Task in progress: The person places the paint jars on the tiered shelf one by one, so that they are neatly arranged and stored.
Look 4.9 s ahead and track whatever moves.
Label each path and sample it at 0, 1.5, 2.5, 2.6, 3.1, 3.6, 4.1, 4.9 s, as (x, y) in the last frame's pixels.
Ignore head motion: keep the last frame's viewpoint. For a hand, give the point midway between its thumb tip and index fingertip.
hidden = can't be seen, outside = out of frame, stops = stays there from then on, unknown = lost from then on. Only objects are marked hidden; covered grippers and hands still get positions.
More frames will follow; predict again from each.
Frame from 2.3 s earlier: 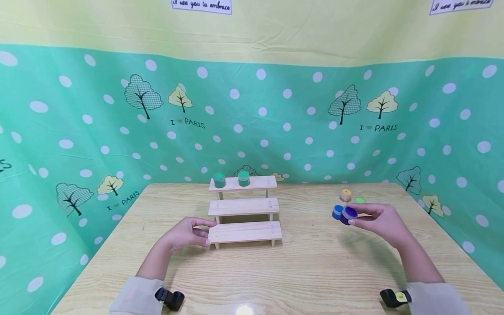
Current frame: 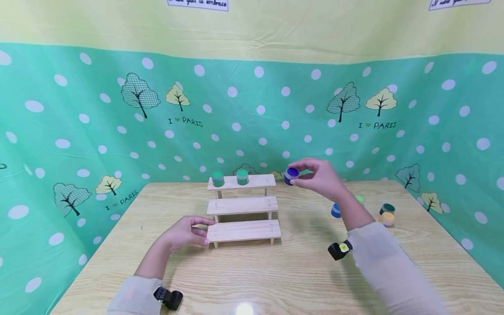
dark purple paint jar: (291, 176) (266, 176) stops
right hand: (288, 176) (261, 175) (266, 177) (268, 178) (279, 182) (292, 189) (303, 194) (327, 195)

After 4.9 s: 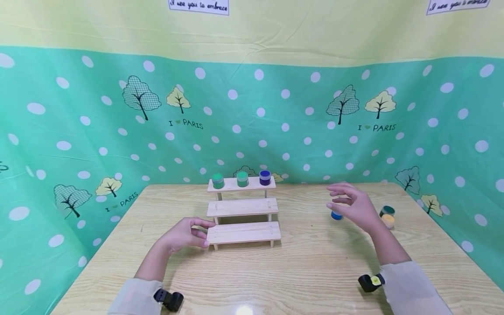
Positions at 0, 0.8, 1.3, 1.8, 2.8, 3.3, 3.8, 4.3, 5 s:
blue paint jar: (336, 214) (336, 214) (336, 214) (336, 214) (335, 211) (332, 207) (327, 206) (320, 204) (308, 204)
right hand: (327, 197) (340, 203) (340, 205) (336, 208) (333, 210) (330, 206) (325, 204) (318, 202) (306, 204)

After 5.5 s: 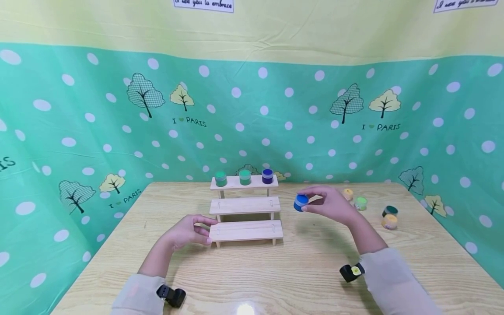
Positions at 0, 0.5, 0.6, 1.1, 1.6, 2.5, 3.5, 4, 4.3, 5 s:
blue paint jar: (301, 203) (286, 203) (283, 203) (269, 202) (255, 202) (231, 201) (222, 203) stops
right hand: (298, 202) (283, 202) (279, 202) (265, 202) (250, 202) (225, 201) (216, 202) (217, 202) (224, 201) (241, 203)

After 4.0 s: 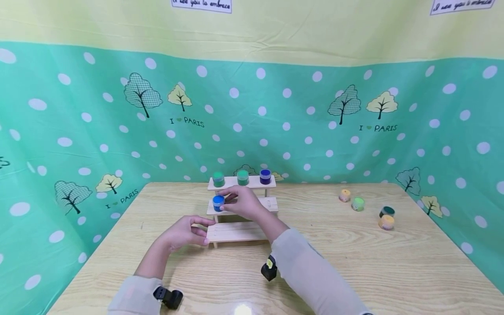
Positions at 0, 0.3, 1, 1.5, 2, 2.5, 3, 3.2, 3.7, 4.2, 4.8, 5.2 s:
right hand: (215, 203) (222, 202) (239, 203) (255, 205) (273, 206) (295, 206) (320, 202) (328, 201) (348, 199) (365, 202) (383, 210) (387, 212)

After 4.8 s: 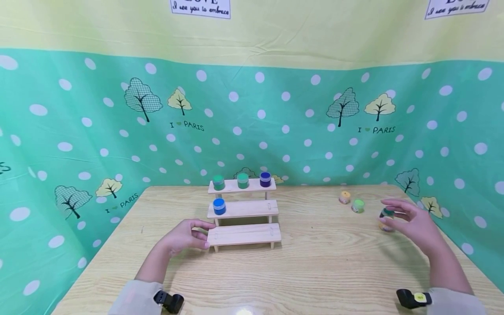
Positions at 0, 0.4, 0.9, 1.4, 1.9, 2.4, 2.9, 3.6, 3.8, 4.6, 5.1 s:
orange paint jar: (385, 225) (385, 225) (385, 225) (387, 224) (386, 224) (382, 224) (373, 220) (360, 218) (357, 218) (333, 220) (315, 218)
right hand: (383, 211) (387, 213) (390, 219) (386, 225) (384, 224) (380, 224) (371, 219) (357, 218) (354, 218) (332, 221) (313, 220)

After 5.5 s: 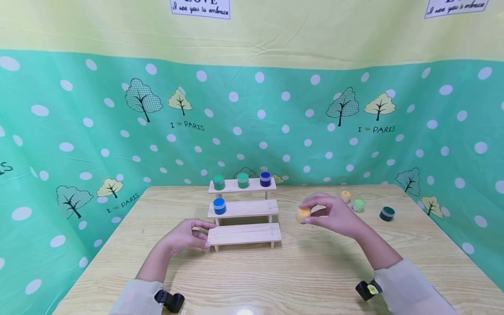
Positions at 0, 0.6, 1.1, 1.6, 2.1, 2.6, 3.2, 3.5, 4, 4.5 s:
orange paint jar: (303, 214) (288, 209) (279, 207) (267, 205) (255, 205) (247, 205) stops
right hand: (300, 217) (285, 211) (275, 207) (263, 206) (250, 206) (242, 205) (243, 205) (248, 204) (259, 207) (268, 213)

